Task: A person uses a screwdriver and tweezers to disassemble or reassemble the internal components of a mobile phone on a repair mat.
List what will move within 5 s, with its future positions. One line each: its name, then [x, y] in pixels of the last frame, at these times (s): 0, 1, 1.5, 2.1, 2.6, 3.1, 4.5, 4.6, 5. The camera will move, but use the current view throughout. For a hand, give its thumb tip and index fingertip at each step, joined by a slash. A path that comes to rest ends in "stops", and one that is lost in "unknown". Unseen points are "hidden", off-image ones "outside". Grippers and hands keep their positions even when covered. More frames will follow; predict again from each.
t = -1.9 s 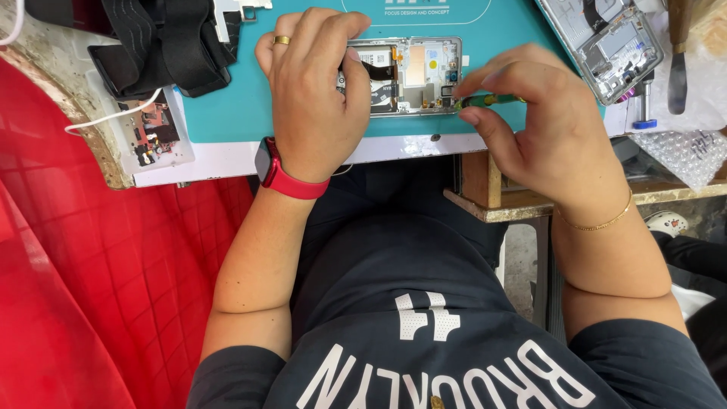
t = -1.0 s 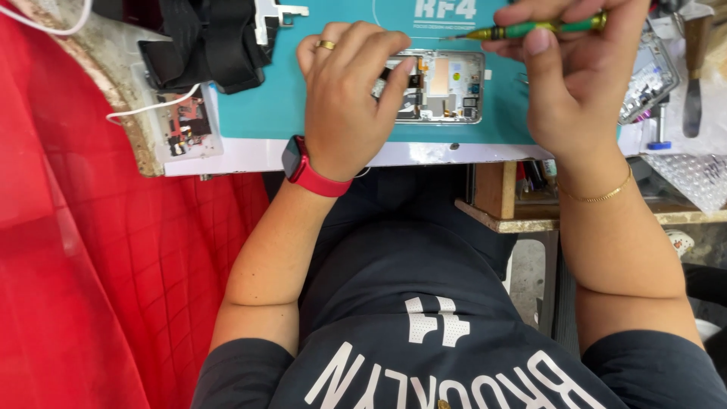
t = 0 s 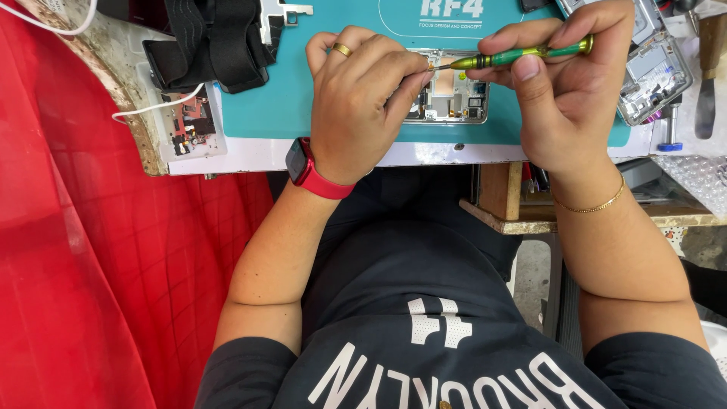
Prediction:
green and gold precision screwdriver: [517, 56] [546, 99] [534, 103] [533, 105] [551, 95] [545, 95] [539, 98] [539, 98] [555, 96]
left hand: [429, 65]/[423, 72] [399, 54]/[411, 38] [399, 54]/[411, 38] [401, 56]/[413, 44] [451, 100]/[451, 90] [458, 101]/[443, 106] [460, 101]/[441, 107] [460, 102]/[442, 107] [409, 96]/[450, 61]
right hand: [522, 58]/[562, 45] [543, 105]/[576, 59] [530, 111]/[551, 68] [510, 110]/[546, 77] [526, 101]/[590, 62] [523, 100]/[593, 70] [518, 103]/[582, 77] [518, 103]/[582, 77] [542, 95]/[597, 53]

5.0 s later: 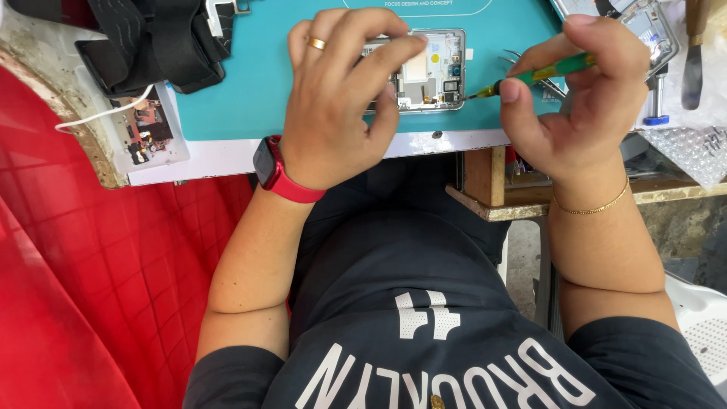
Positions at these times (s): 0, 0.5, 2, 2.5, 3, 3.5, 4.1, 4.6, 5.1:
green and gold precision screwdriver: [532, 76] [526, 75] [518, 67] [518, 67] [517, 68] [536, 69] [528, 71] [486, 100] [503, 93]
left hand: [377, 85]/[416, 44] [344, 70]/[385, 30] [433, 96]/[418, 101] [437, 96]/[414, 104] [434, 96]/[413, 102] [385, 94]/[407, 34] [387, 81]/[396, 32] [361, 63]/[373, 24] [355, 62]/[362, 26]
right hand: [519, 75]/[574, 26] [509, 75]/[555, 26] [502, 70]/[560, 30] [498, 68]/[560, 30] [497, 71]/[560, 31] [519, 67]/[572, 20] [507, 68]/[556, 22] [494, 97]/[494, 80] [478, 99]/[499, 80]

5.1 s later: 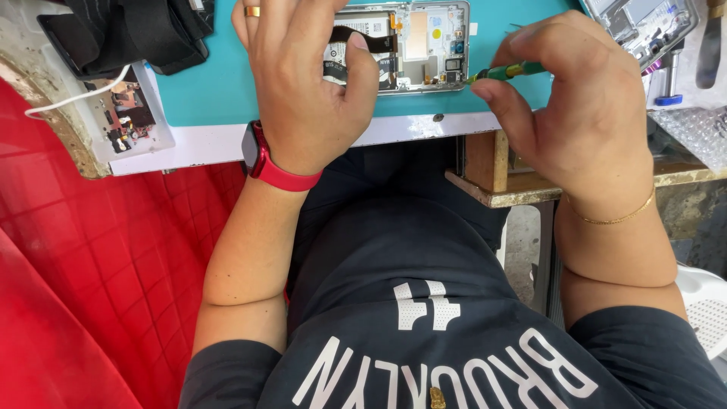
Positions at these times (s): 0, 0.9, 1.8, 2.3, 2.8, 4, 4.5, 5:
green and gold precision screwdriver: [509, 72] [515, 72] [511, 68] hidden hidden [494, 11] [491, 13] outside
left hand: [349, 38]/outside [359, 40]/[363, 4] [356, 43]/[367, 0] [355, 35]/[362, 2] [365, 14]/[367, 11] [392, 22]/[385, 33] [393, 26]/[384, 36] [388, 24]/[381, 16]
right hand: [482, 79]/[504, 57] [494, 73]/[531, 54] [475, 85]/[524, 47] outside unknown

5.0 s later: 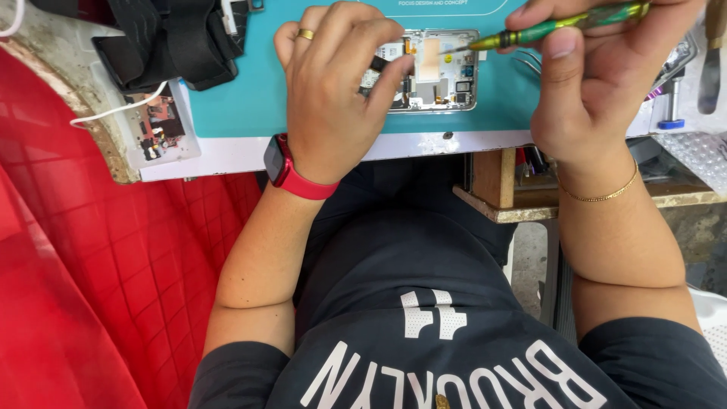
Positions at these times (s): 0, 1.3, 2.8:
green and gold precision screwdriver: [548, 28] [528, 86] [512, 78]
left hand: [406, 48]/[399, 41] [366, 41]/[383, 32] [368, 41]/[384, 32]
right hand: [564, 32]/outside [531, 93]/[550, 49] [508, 84]/[517, 38]

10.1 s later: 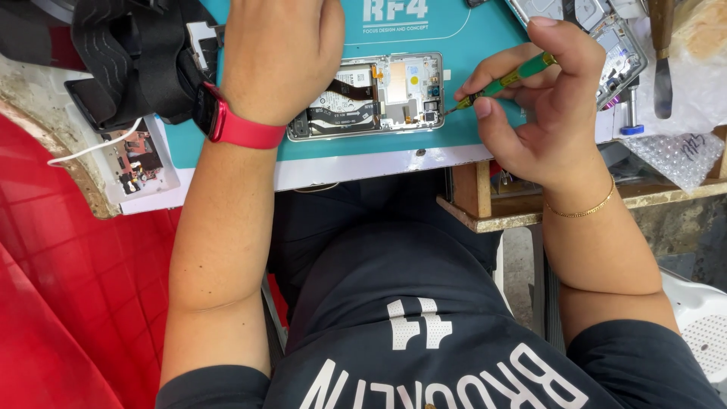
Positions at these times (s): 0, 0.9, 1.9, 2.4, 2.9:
green and gold precision screwdriver: [504, 81] [534, 45] [565, 37] [523, 32] [503, 33]
opened phone with battery and flex cables: [365, 98] [377, 86] [382, 90] [379, 91] [374, 91]
left hand: outside/[307, 14] [361, 131]/[353, 39] [365, 135]/[356, 57] [364, 136]/[358, 54] [359, 134]/[357, 55]
right hand: [484, 98]/[534, 34] [511, 73]/outside [539, 58]/outside [512, 48]/outside [486, 47]/outside

